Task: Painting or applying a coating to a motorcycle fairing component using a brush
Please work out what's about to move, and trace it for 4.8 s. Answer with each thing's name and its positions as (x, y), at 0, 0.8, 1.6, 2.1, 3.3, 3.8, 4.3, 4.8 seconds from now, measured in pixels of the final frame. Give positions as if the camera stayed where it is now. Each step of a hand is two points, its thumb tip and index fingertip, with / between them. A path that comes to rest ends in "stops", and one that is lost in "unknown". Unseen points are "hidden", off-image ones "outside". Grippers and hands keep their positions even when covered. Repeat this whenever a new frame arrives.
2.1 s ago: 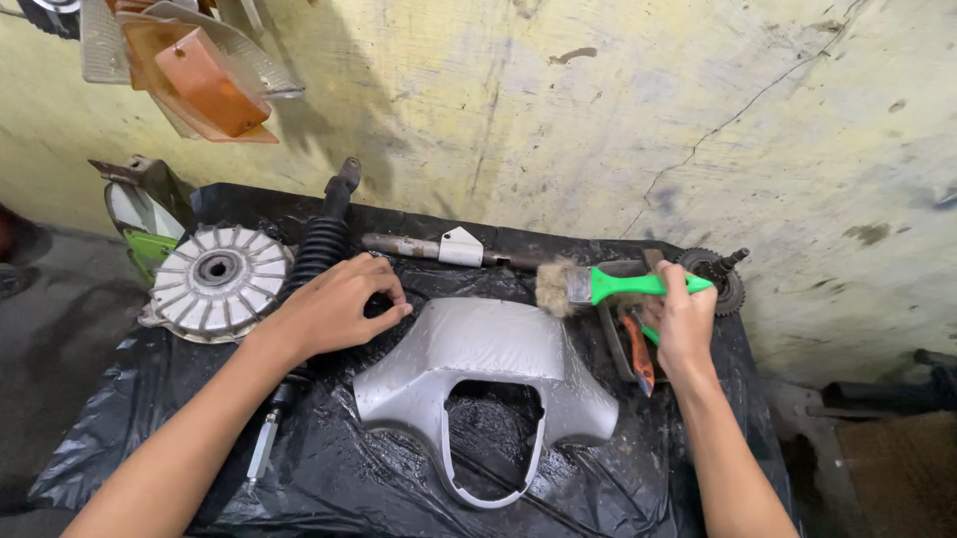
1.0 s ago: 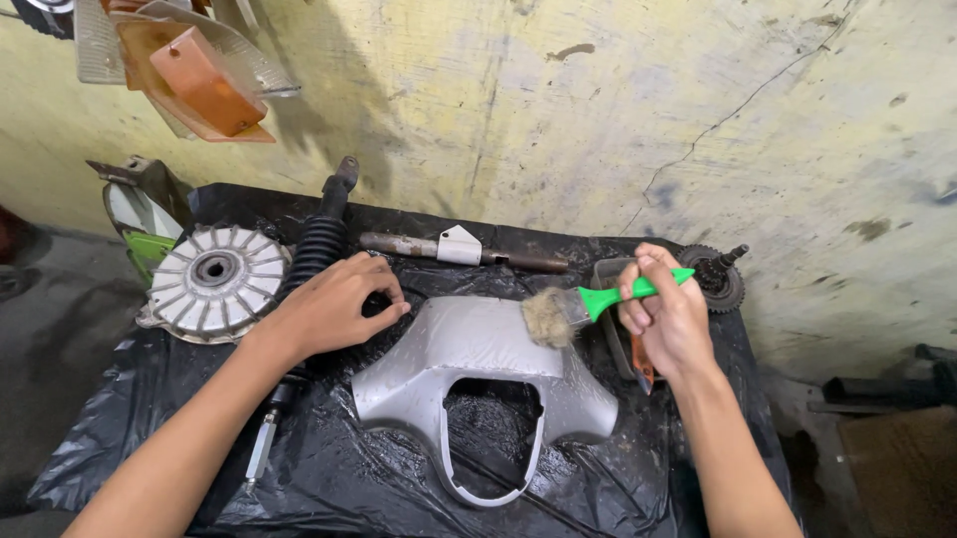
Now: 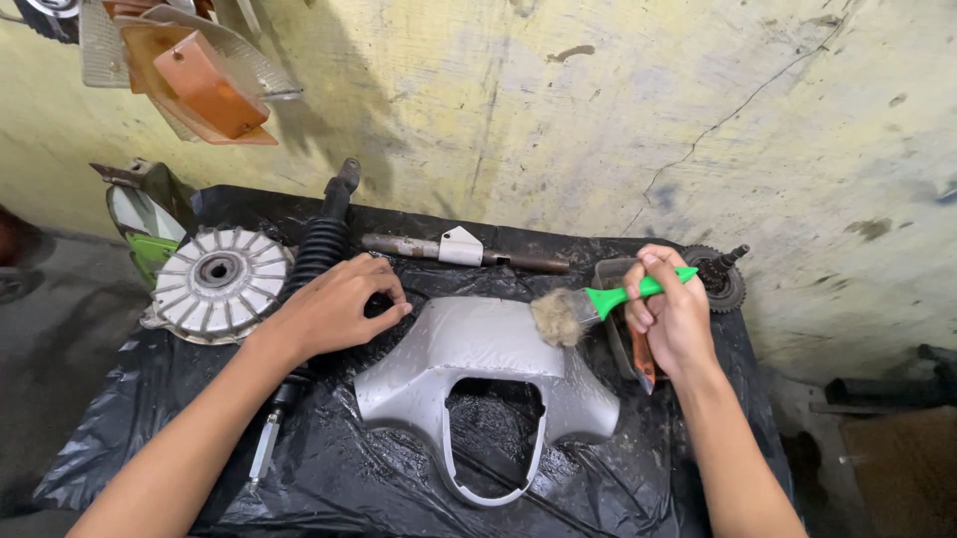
green-handled paintbrush: (612, 300) (606, 308) (586, 324) (590, 309) (652, 388) (667, 416) (669, 425) (670, 406)
right hand: (649, 257)/(642, 251) (644, 260)/(636, 253) (621, 268)/(614, 261) (669, 260)/(649, 244) (708, 394)/(731, 395) (720, 427)/(738, 429) (728, 436)/(741, 436) (722, 413)/(741, 416)

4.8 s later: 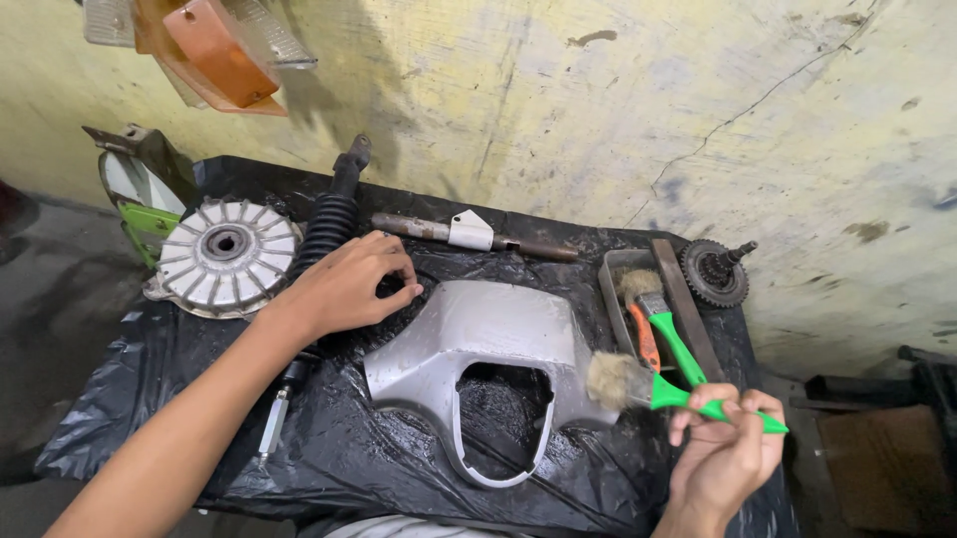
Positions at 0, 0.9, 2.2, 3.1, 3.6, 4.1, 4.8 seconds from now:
green-handled paintbrush: (677, 396) (624, 353) (645, 368) (513, 279) (564, 271) (621, 275) (573, 283)
right hand: (729, 405)/(747, 409) (669, 375)/(676, 381) (694, 372)/(714, 385) (542, 265)/(558, 262) (597, 254)/(611, 252) (658, 242)/(672, 243) (609, 260)/(621, 259)

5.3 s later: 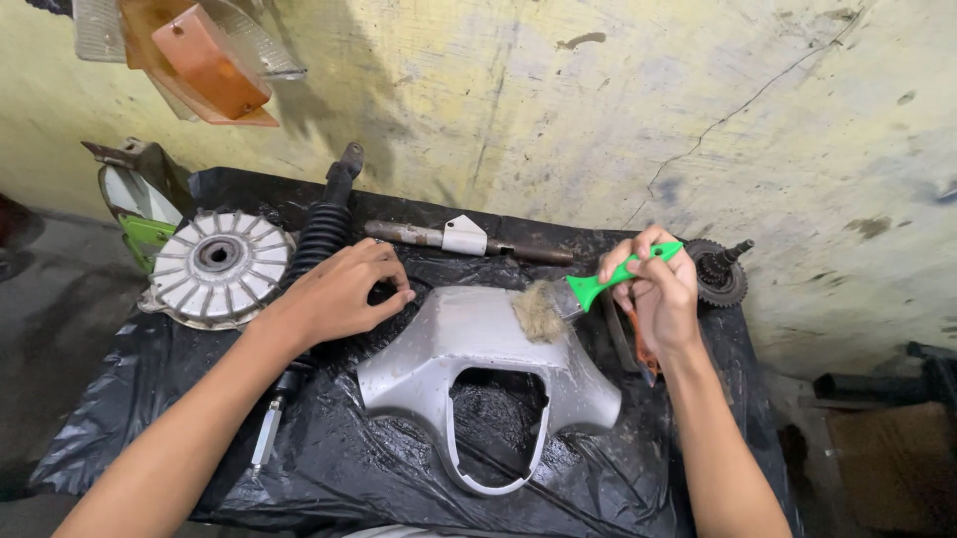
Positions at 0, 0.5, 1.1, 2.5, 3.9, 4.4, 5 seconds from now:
green-handled paintbrush: (594, 285) (537, 311) (517, 316) (564, 277) (545, 292) (604, 293) (607, 296)
right hand: (629, 257)/(643, 254) (574, 289)/(586, 283) (553, 298)/(568, 289) (588, 261)/(600, 258) (613, 260)/(597, 261) (673, 235)/(661, 252) (676, 233)/(663, 251)

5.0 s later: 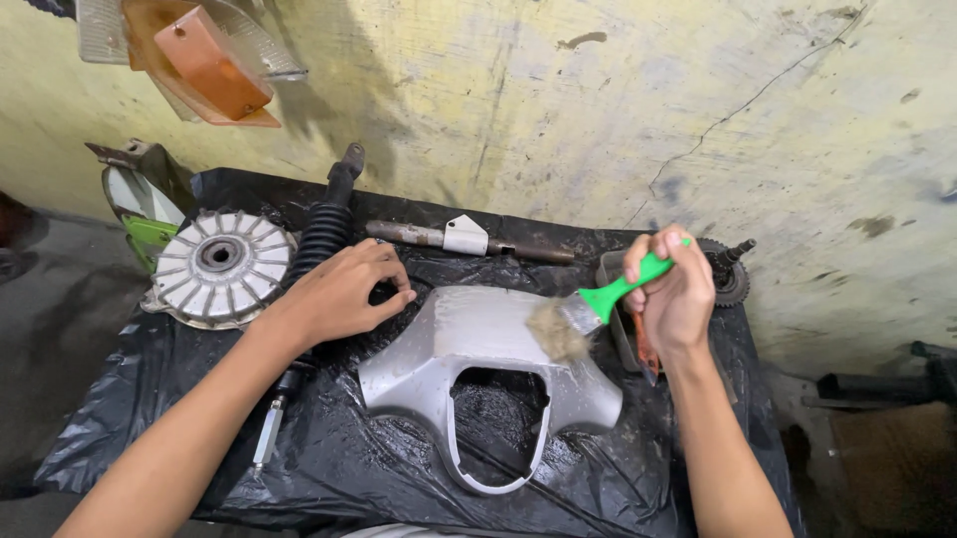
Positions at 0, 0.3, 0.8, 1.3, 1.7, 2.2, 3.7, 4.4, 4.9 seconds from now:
green-handled paintbrush: (607, 296) (589, 297) (624, 299) (568, 294) (583, 279) (615, 285) (559, 282) (498, 292) (554, 286)
right hand: (676, 232)/(663, 251) (662, 237)/(645, 256) (689, 232)/(676, 248) (623, 253)/(623, 255) (626, 257)/(646, 250) (663, 251)/(678, 245) (607, 262)/(622, 261) (537, 296)/(555, 296) (603, 266)/(623, 267)

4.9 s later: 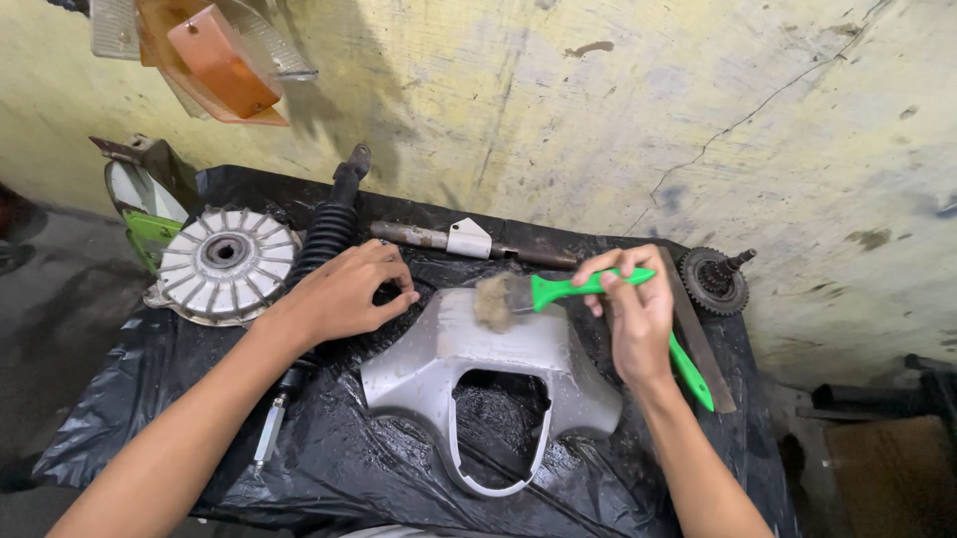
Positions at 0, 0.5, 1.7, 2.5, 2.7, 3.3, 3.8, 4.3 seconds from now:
green-handled paintbrush: (558, 290) (544, 280) (563, 308) (579, 316) (503, 321) (623, 307) (542, 301) (566, 293)
right hand: (607, 272)/(626, 273) (592, 278)/(609, 290) (621, 282)/(640, 269) (632, 276)/(651, 266) (558, 303)/(567, 291) (678, 263)/(699, 259) (598, 277)/(613, 261) (621, 269)/(643, 257)

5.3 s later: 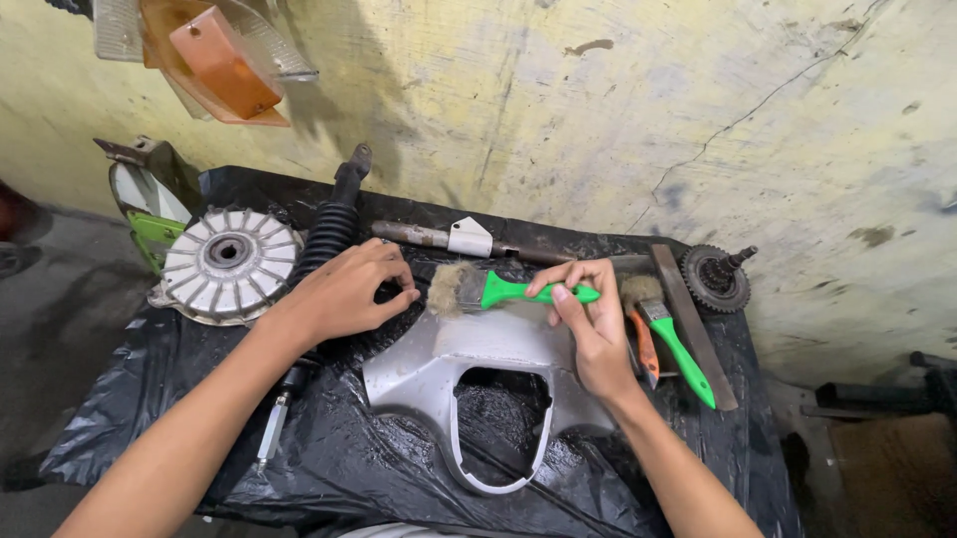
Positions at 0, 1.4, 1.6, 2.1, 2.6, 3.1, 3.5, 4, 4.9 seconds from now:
green-handled paintbrush: (508, 290) (631, 296) (604, 293) (637, 299) (558, 291) (624, 297) (586, 304) (553, 311) (607, 308)
right hand: (559, 287)/(572, 285) (686, 266)/(710, 255) (659, 269)/(679, 258) (696, 268)/(718, 258) (612, 278)/(625, 269) (678, 267)/(700, 263) (638, 275)/(656, 267) (605, 286)/(622, 279) (661, 273)/(684, 267)

